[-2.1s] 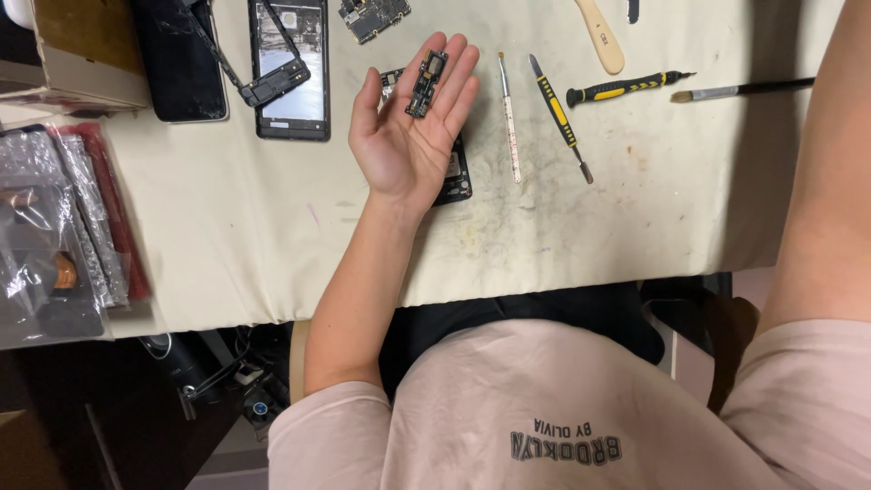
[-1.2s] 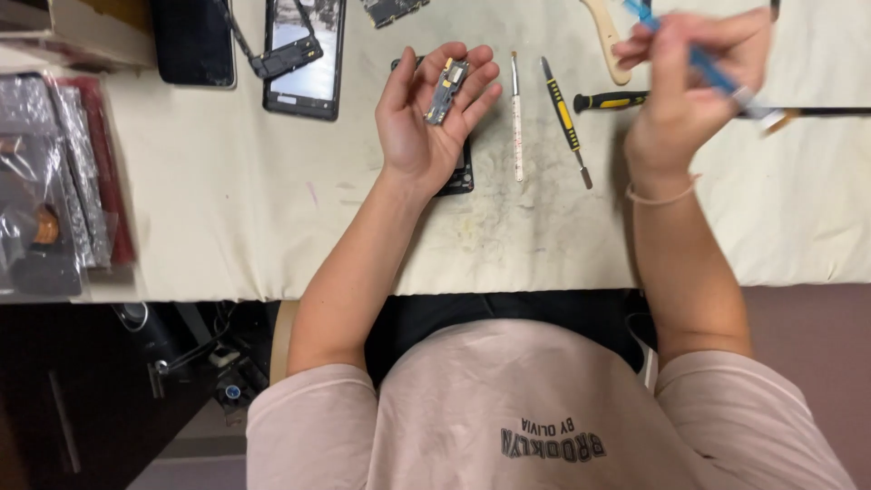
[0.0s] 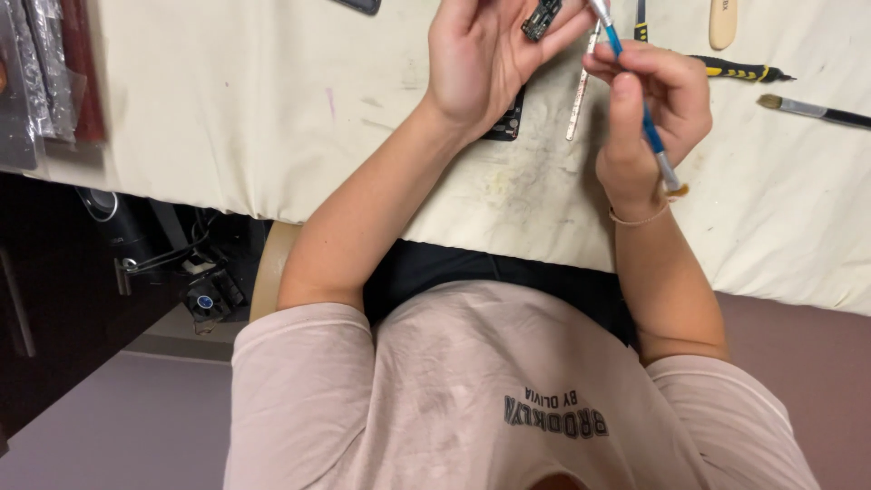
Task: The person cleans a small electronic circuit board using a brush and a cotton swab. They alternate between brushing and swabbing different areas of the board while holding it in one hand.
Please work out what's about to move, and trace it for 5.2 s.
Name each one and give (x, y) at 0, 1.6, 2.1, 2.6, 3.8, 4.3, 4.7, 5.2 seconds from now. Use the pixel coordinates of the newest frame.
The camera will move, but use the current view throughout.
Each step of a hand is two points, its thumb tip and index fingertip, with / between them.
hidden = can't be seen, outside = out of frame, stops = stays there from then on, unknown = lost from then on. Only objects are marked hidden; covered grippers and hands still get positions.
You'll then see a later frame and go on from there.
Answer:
small narrow circuit board: hidden (515, 30) (541, 40) (567, 51) (631, 70) (601, 38) (587, 39) (578, 47)
blue double-ended brush: (633, 88) (574, 93) (555, 130) (652, 100) (741, 116) (660, 113) (622, 155) (647, 138)
right hand: (629, 75)/(626, 59) (576, 108)/(566, 85) (560, 143)/(544, 129) (591, 119)/(592, 91) (624, 75)/(630, 107) (670, 205)/(742, 108) (626, 183)/(609, 146) (663, 164)/(638, 124)

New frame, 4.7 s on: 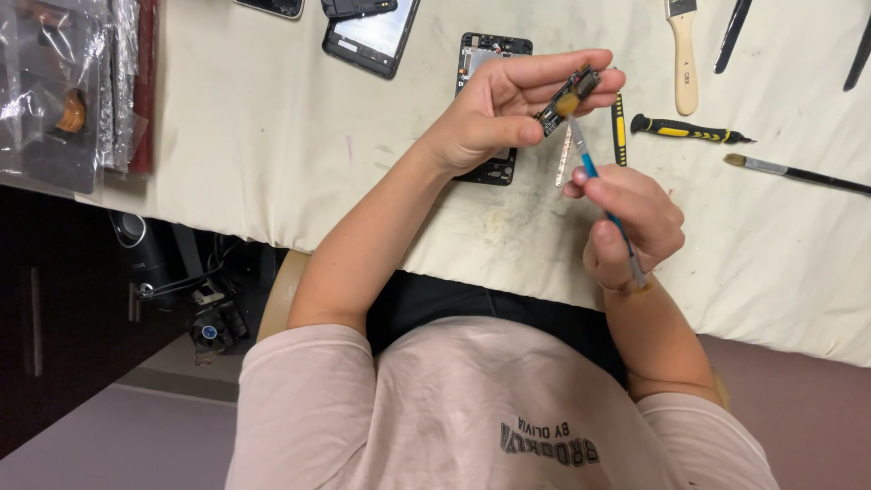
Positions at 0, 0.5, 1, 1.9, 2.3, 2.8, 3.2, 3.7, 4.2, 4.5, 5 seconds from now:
small narrow circuit board: (568, 99) (560, 105) (590, 138) (600, 139) (598, 145) (597, 144) (603, 141) (577, 119) (588, 140) (591, 133) (593, 130)
blue double-ended brush: (603, 195) (625, 181) (648, 196) (703, 193) (726, 175) (715, 201) (719, 204) (706, 231) (632, 219) (622, 224) (609, 234)
left hand: (542, 135)/(603, 56) (535, 142)/(595, 63) (572, 179)/(621, 101) (589, 185)/(629, 101) (588, 184)/(625, 109) (585, 187)/(625, 110) (590, 184)/(626, 107) (538, 151)/(616, 82) (570, 174)/(619, 104) stops
right hand: (607, 218)/(592, 187) (639, 203)/(617, 170) (633, 186)/(640, 175) (631, 154)/(621, 146) (634, 146)/(615, 149) (623, 175)/(599, 172) (625, 170)/(602, 170) (684, 179)/(696, 141) (618, 189)/(618, 180) (602, 194)/(599, 185) (602, 211)/(598, 193)

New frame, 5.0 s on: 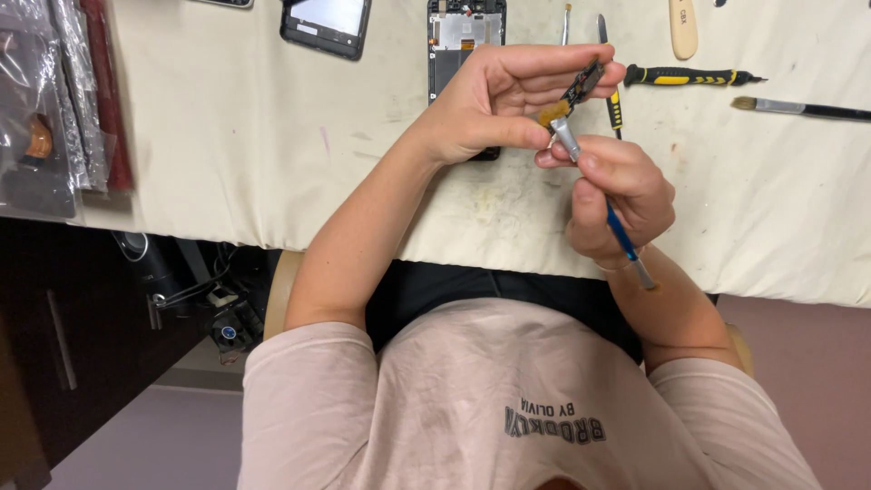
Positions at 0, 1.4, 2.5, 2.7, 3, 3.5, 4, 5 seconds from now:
small narrow circuit board: (576, 91) outside (542, 29) (532, 31) (535, 25) (531, 21) (520, 17) (527, 21)
blue double-ended brush: (603, 204) (577, 151) stops
long black-handled brush: (821, 110) (786, 88) (722, 141) (626, 158) (630, 169) (597, 179) (576, 203) (603, 163)
left hand: (556, 145)/(602, 52) outside outside outside outside outside outside outside
right hand: (592, 182)/(586, 162) (749, 103)/(768, 84) (621, 48)/(664, 70) (578, 85)/(606, 96) (589, 93)/(589, 67) (543, 108)/(544, 83) (516, 133)/(508, 109) (572, 83)/(582, 78)

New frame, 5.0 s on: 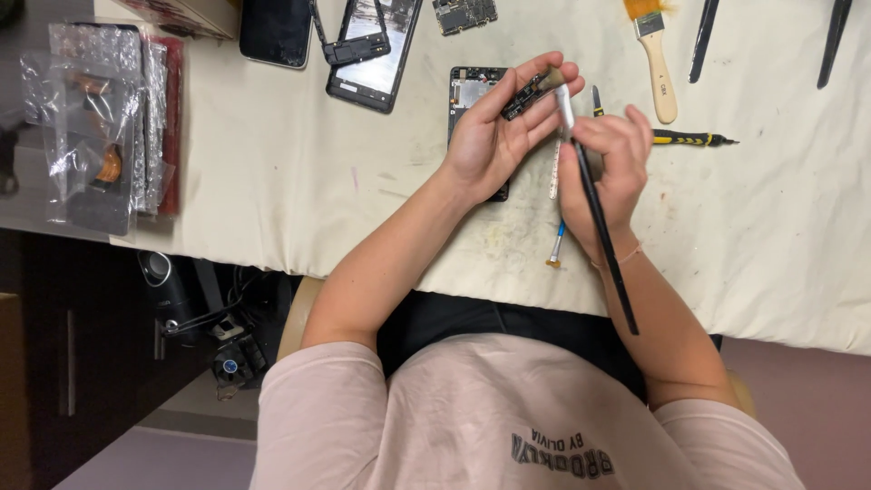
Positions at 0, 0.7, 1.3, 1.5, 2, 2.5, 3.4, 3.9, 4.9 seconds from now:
long black-handled brush: (595, 204) (601, 208) (595, 197) (578, 208) (610, 204) (617, 202) (616, 200) (608, 210) (621, 190)
left hand: (514, 70)/(558, 58) (511, 69)/(565, 61) (497, 61)/(563, 60) (493, 62)/(552, 57) (501, 60)/(566, 61) (502, 62)/(562, 59) (505, 64)/(563, 62) (496, 61)/(555, 54) (476, 57)/(556, 55)
right hand: (568, 142)/(576, 137) (569, 146)/(573, 143) (575, 145)/(580, 137) (541, 157)/(542, 148) (575, 147)/(571, 132) (587, 139)/(585, 129) (588, 136)/(587, 120) (562, 153)/(562, 141) (592, 132)/(597, 117)

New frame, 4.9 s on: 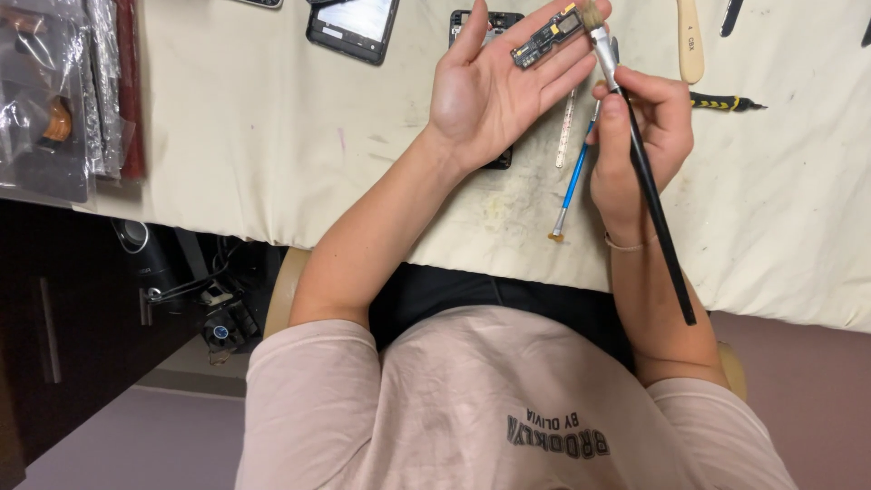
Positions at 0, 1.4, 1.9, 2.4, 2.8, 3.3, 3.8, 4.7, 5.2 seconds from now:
small narrow circuit board: (548, 37) (499, 61) (554, 35) (524, 25) (552, 23) (584, 84) (593, 84) (549, 37) (547, 50)
long black-handled brush: (642, 163) (796, 154) stops
thin clear-handled brush: (570, 106) (570, 106) (570, 106) (570, 106) (679, 70) (647, 86) (653, 85) (587, 89) (604, 91)
left hand: outside (504, 45)/(527, 27) (546, 42)/(562, 24) (505, 41)/outside (538, 29)/(558, 0) (571, 64)/(607, 55) (571, 76)/(608, 52) (530, 27)/(567, 7) (539, 35)/(569, 37)
right hand: (614, 94)/(620, 75) (808, 157)/(835, 155) (614, 133)/(638, 114) (578, 106)/(559, 67) (637, 76)/(654, 62) (590, 89)/(614, 104) (582, 91)/(618, 99) (588, 119)/(589, 90) (608, 108)/(605, 77)

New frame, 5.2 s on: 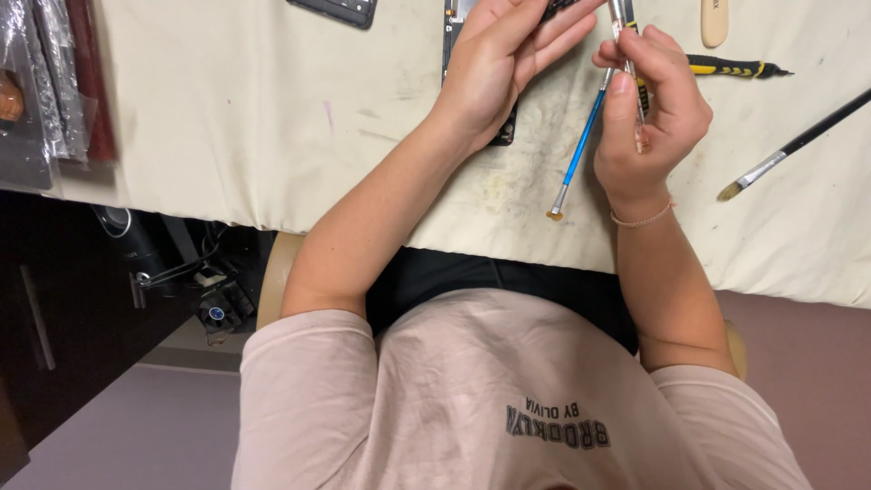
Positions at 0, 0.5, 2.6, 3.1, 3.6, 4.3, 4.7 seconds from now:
small narrow circuit board: (558, 5) (535, 20) hidden hidden hidden (549, 11) (537, 15)
thin clear-handled brush: (627, 54) (606, 64) (565, 89) (583, 85) (576, 77) (617, 57) (620, 57)
right hand: (625, 73)/(623, 37) (611, 81)/(605, 48) (573, 104)/(561, 85) (588, 97)/(574, 73) (584, 94)/(571, 70) (614, 76)/(605, 48) (622, 74)/(611, 48)

